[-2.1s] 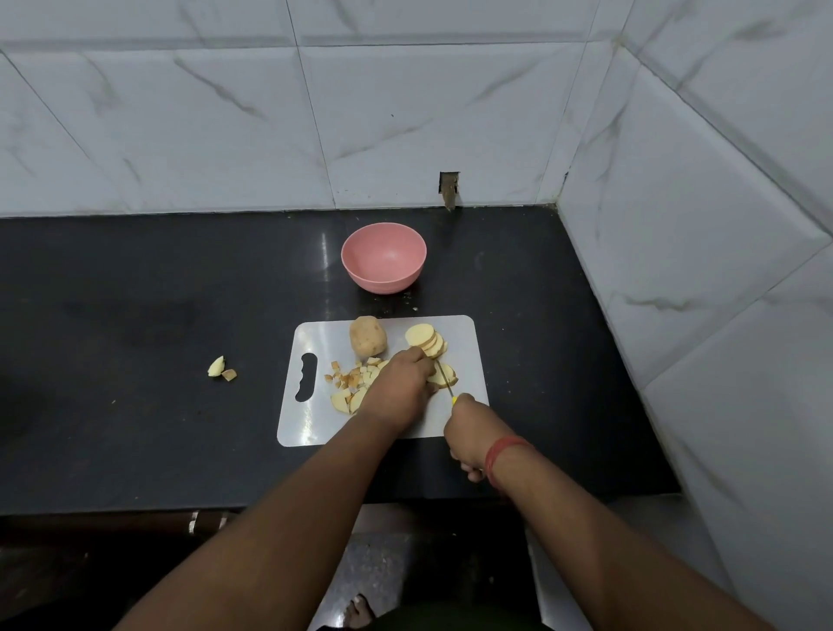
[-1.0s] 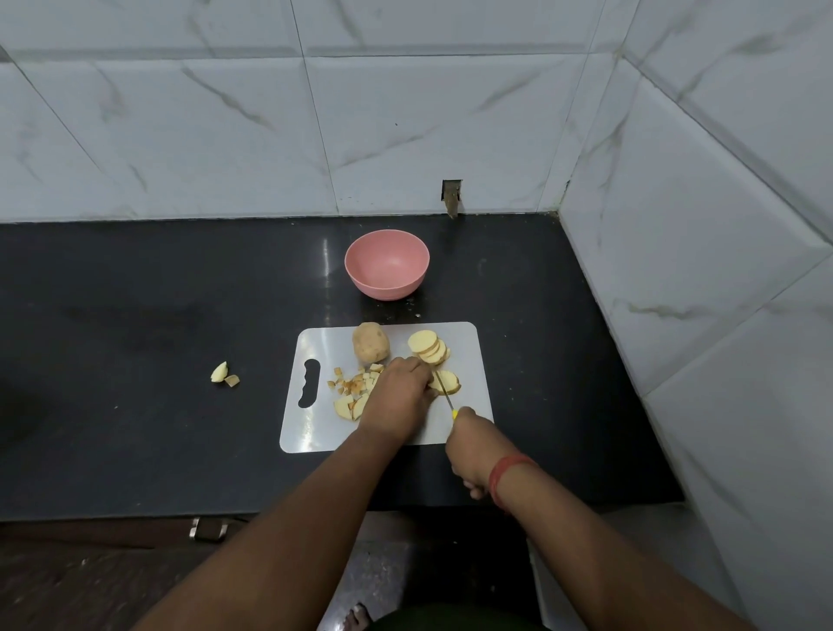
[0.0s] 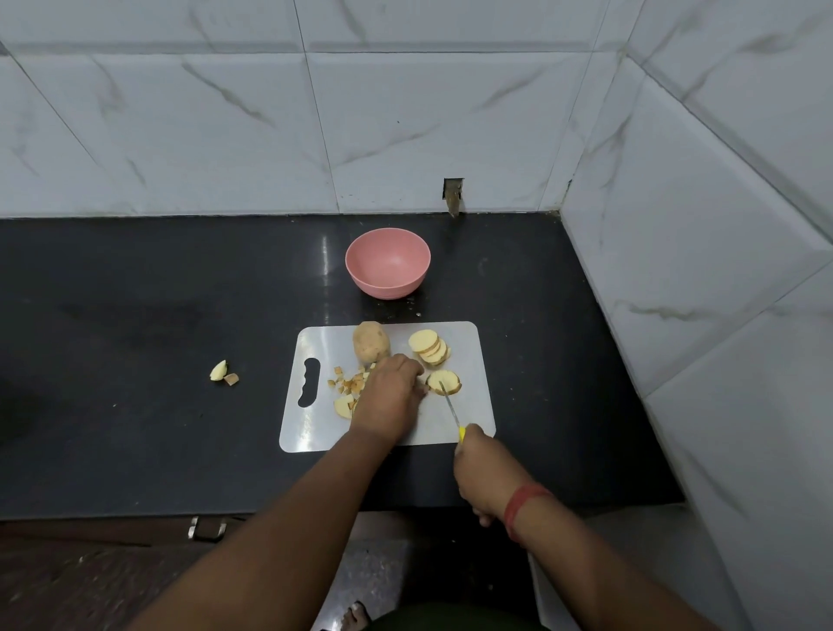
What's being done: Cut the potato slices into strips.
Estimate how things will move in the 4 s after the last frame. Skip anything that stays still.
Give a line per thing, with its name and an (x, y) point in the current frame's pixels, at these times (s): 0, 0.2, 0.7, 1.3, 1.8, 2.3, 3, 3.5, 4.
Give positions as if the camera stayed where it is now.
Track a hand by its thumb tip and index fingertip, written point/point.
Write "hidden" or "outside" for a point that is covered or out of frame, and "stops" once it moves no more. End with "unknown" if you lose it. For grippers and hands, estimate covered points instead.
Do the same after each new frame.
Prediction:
yellow-handled knife: (459, 427) (451, 413) (443, 410) (466, 433) (489, 381) (475, 380) (485, 376) (485, 374) (489, 385)
pair of overlapping potato slices: (423, 340) (423, 340) (423, 340) (423, 340) (423, 340) (423, 340) (431, 341) (437, 342) (423, 321)
left hand: (421, 384)/(419, 378) (426, 379)/(422, 374) (432, 380)/(425, 376) (428, 380)/(422, 376) (442, 393)/(446, 385) (421, 382)/(419, 370) (425, 349)/(433, 324) (449, 370)/(437, 350) (426, 326)/(417, 308)
right hand: (470, 447)/(465, 443) (459, 445)/(455, 434) (449, 437)/(447, 442) (470, 447)/(466, 452) (481, 394)/(477, 400) (468, 393)/(468, 402) (477, 388)/(477, 398) (479, 387)/(475, 398) (481, 398)/(478, 406)

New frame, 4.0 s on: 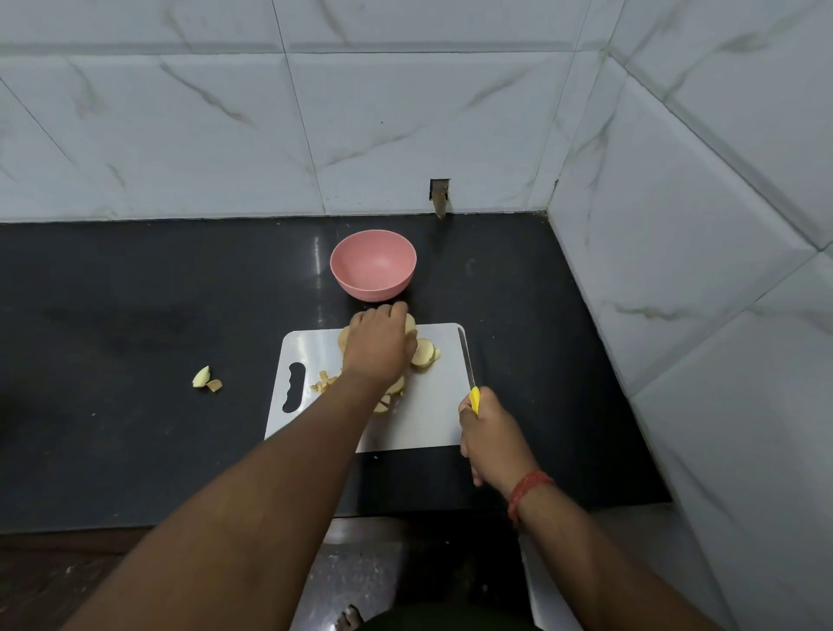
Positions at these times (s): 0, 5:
yellow-handled knife: (474, 388) (469, 446)
stack of round potato slices: (423, 354) (446, 389)
pair of overlapping potato slices: (409, 324) (413, 348)
left hand: (411, 329)/(403, 311) (443, 398)/(427, 385)
right hand: (466, 401)/(463, 410) (475, 468)/(472, 463)

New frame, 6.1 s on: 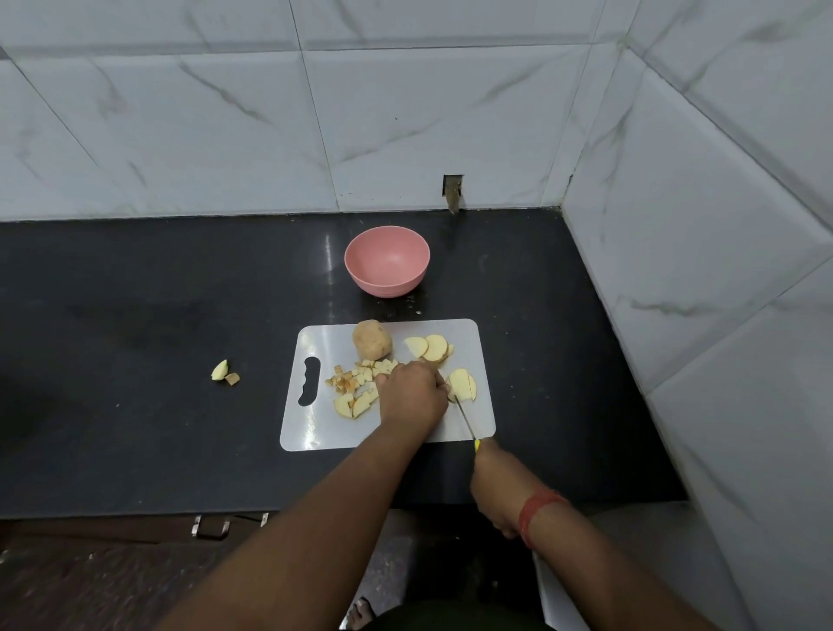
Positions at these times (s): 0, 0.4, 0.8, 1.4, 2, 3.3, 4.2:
yellow-handled knife: (475, 440) (502, 402) (502, 386) (487, 404) (486, 404) (489, 413) (474, 397)
left hand: (439, 377)/(438, 382) (442, 374)/(456, 349) (443, 387)/(478, 368) (456, 386)/(441, 354) (453, 381)/(441, 353) (437, 376)/(447, 364) (451, 382)/(449, 372)
right hand: (497, 514)/(509, 510) (503, 423)/(498, 433) (499, 400)/(496, 403) (493, 426)/(492, 424) (498, 437)/(491, 422) (499, 446)/(496, 431) (480, 423)/(478, 423)

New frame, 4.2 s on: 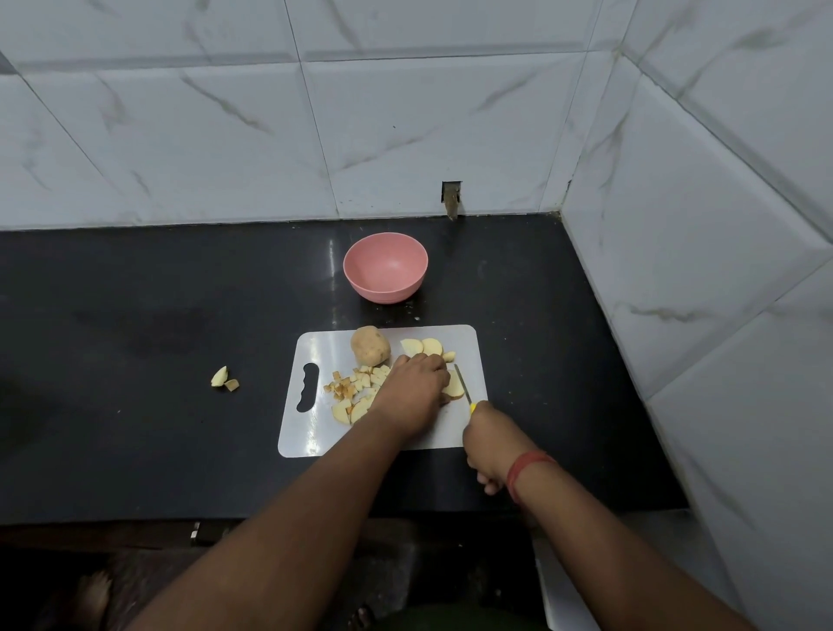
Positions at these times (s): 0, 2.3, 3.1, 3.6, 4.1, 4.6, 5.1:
yellow-handled knife: (471, 403) (479, 431) (455, 411) (473, 436) (450, 409) (452, 423) (474, 429)
left hand: (448, 388)/(447, 378) (447, 392)/(443, 381) (436, 390)/(434, 396) (437, 389)/(434, 383) (433, 383)/(428, 382) (431, 382)/(431, 383) (436, 384)/(428, 375)
right hand: (477, 429)/(475, 430) (486, 452)/(475, 444) (451, 454)/(444, 434) (455, 448)/(450, 467) (510, 396)/(527, 390) (448, 484)/(462, 495) (480, 447)/(478, 447)

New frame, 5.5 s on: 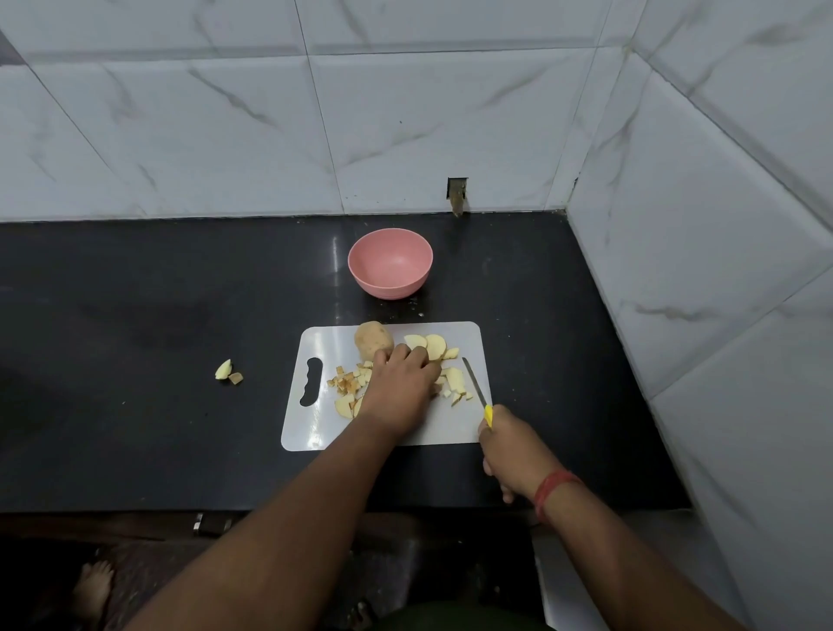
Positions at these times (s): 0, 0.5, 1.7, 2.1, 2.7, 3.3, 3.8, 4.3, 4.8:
yellow-handled knife: (487, 406) (489, 392) (489, 384) (488, 378) (489, 381) (495, 380) (495, 395) (489, 404) (483, 406)
small potato end piece: (452, 353) (452, 353) (452, 353) (452, 353) hidden hidden (466, 382) (462, 374) (460, 375)
left hand: (437, 378)/(436, 363) (452, 392)/(463, 374) (444, 393)/(445, 387) (444, 394)/(435, 391) (452, 362)/(455, 356) (455, 377)/(462, 367) (469, 373)/(460, 366) (463, 368)/(450, 381) (462, 373)/(459, 365)
right hand: (489, 432)/(485, 431) (490, 410)/(486, 417) (485, 397)/(482, 408) (482, 391)/(482, 402) (485, 394)/(483, 405) (490, 393)/(488, 403) (496, 411)/(491, 418) (492, 426)/(488, 426) (487, 426)/(482, 427)

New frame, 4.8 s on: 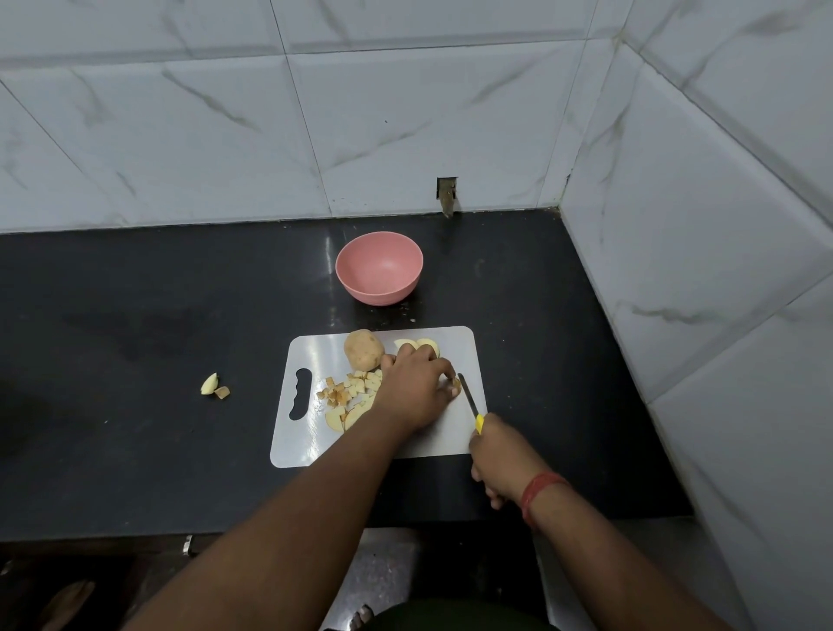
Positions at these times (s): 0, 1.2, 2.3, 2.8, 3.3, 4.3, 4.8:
right hand: (482, 437)/(477, 438) (469, 486)/(482, 496) (490, 430)/(487, 439) (485, 440)/(478, 441) (472, 443)/(469, 441) (470, 441)/(468, 435) (465, 441)/(465, 434)

